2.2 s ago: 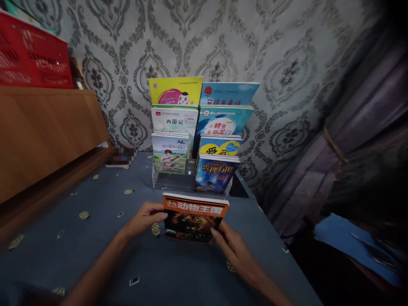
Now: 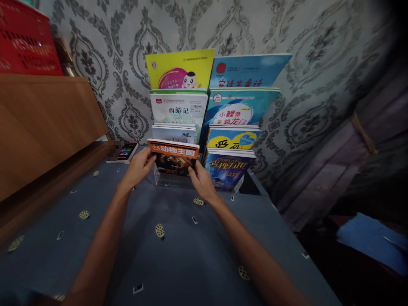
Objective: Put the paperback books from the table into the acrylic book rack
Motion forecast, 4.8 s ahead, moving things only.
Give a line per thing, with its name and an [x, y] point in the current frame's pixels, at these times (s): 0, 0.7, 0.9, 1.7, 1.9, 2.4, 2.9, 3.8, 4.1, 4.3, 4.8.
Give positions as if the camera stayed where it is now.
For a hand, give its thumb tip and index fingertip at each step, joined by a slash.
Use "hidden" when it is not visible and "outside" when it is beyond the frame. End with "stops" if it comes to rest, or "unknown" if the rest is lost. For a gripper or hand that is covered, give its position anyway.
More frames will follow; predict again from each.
orange and black lion paperback: [173, 158] [173, 165] [173, 165] [173, 165] [173, 164] [173, 166] stops
left hand: [155, 156]/[159, 153] [156, 159]/[156, 160] [156, 159]/[156, 161] [155, 159]/[157, 160] [155, 159]/[157, 160] [155, 158]/[157, 159] [155, 156]/[155, 157] [155, 158]/[155, 155] [153, 159]/[157, 155] [153, 158]/[157, 155] [153, 156]/[152, 151]
right hand: [189, 167]/[189, 170] [190, 168]/[189, 165] [191, 168]/[189, 167] [193, 171]/[190, 169] [193, 171]/[190, 169] [191, 171]/[189, 170] [191, 169]/[189, 167] [184, 170]/[182, 165] [184, 171]/[181, 165] [184, 171]/[181, 165] [187, 164]/[182, 160]

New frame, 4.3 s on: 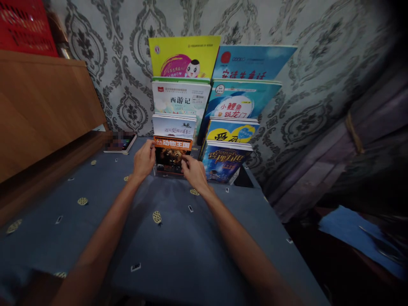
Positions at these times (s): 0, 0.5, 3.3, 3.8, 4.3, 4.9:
red and black Great Wall paperback: [120, 142] [120, 142] [119, 152] [118, 155] [118, 153] [123, 154]
left hand: [153, 148]/[157, 145] [153, 146]/[152, 141] [128, 153]/[123, 150] [124, 163]/[117, 158] [125, 165]/[122, 161] [120, 167]/[121, 165]
right hand: [183, 161]/[180, 156] [186, 155]/[181, 151] [157, 253]/[150, 255] [159, 241]/[150, 232] [164, 226]/[160, 229] [166, 226]/[160, 228]

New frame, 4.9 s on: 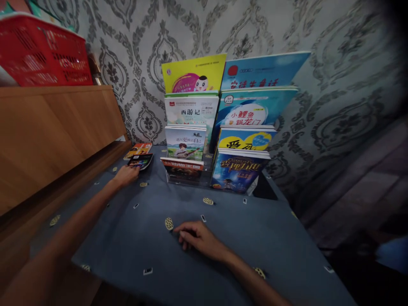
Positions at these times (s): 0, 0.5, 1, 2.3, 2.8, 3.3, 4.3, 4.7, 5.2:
red and black Great Wall paperback: [139, 162] [140, 176] [140, 180] [215, 233] [233, 248] [241, 255] [244, 253] [243, 254] [240, 253]
left hand: [136, 174]/[138, 172] [144, 168]/[142, 165] [150, 170]/[144, 166] [193, 211]/[187, 206] [203, 252]/[211, 222] [209, 220]/[216, 215] [214, 221]/[218, 217] [216, 219]/[218, 211] [215, 219]/[217, 208]
right hand: [176, 234]/[171, 235] [176, 234]/[172, 235] [181, 228]/[175, 231] [192, 250]/[187, 247] [245, 232]/[238, 227] [267, 256]/[259, 253] [221, 228]/[213, 215] [223, 225]/[219, 212] [246, 219]/[238, 210]

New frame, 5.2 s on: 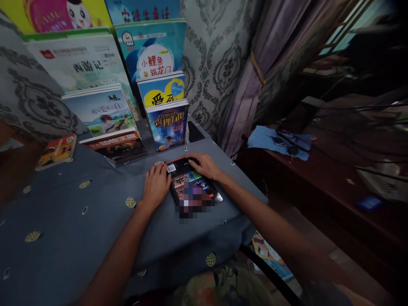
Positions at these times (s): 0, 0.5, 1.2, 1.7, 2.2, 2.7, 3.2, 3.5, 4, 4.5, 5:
red and black Great Wall paperback: [192, 185] [191, 186] [176, 191] [170, 196] [170, 195] [171, 197] [174, 188] [173, 188] [174, 187] [177, 186] [178, 185]
left hand: [169, 173]/[168, 165] [167, 175]/[167, 166] [162, 173]/[166, 164] [195, 183]/[183, 173] [192, 179]/[185, 180] [183, 184]/[181, 176] [172, 182]/[166, 175] [179, 178]/[181, 169] [182, 180]/[188, 174] [194, 195]/[195, 189] [199, 208]/[199, 196]
right hand: [189, 161]/[183, 158] [191, 158]/[185, 158] [192, 154]/[187, 156] [190, 157]/[189, 165] [192, 155]/[188, 163] [190, 165]/[198, 174] [188, 157]/[184, 162] [187, 157]/[183, 162] [186, 163]/[182, 165] [186, 165]/[184, 169] [187, 166]/[184, 169]

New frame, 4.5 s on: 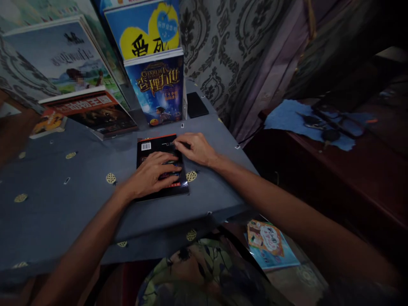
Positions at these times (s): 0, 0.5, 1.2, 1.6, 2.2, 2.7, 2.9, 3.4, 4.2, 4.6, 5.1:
red and black Great Wall paperback: [161, 166] [162, 164] [160, 156] [158, 157] [158, 158] [158, 158] [158, 158] [157, 158] [159, 157] stops
left hand: [177, 177]/[182, 171] [181, 192]/[185, 179] [182, 181]/[187, 174] [169, 190]/[181, 179] [151, 197]/[157, 185] [147, 196]/[150, 189] [147, 195]/[149, 189] [147, 196]/[149, 187] [158, 173]/[164, 161] [159, 169]/[164, 162] [151, 158]/[156, 150]
right hand: [175, 142]/[174, 147] [175, 143]/[173, 148] [175, 148]/[177, 156] [183, 170]/[178, 169] [160, 200]/[153, 189] [151, 198]/[147, 187] [158, 199]/[153, 185] [180, 192]/[174, 181] [172, 180]/[165, 171] [163, 162]/[164, 164] [163, 141]/[158, 136]

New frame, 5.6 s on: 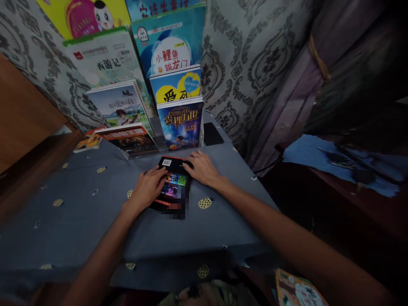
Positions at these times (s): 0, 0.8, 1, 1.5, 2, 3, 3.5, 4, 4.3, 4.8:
red and black Great Wall paperback: [171, 184] [162, 187] [163, 185] [163, 184] [166, 200] [146, 232] [127, 189] [175, 211] [182, 218] [177, 190]
left hand: [163, 178]/[168, 171] [178, 188]/[174, 175] [180, 194]/[176, 178] [164, 189]/[170, 190] [159, 216]/[174, 211] [130, 251]/[144, 234] [93, 197]/[107, 177] [121, 206]/[140, 198] [155, 212]/[154, 212] [157, 205]/[153, 204]
right hand: [183, 163]/[183, 161] [188, 161]/[189, 170] [188, 159]/[188, 168] [186, 155]/[184, 163] [182, 162]/[180, 167] [166, 191]/[159, 198] [171, 183]/[168, 180] unknown

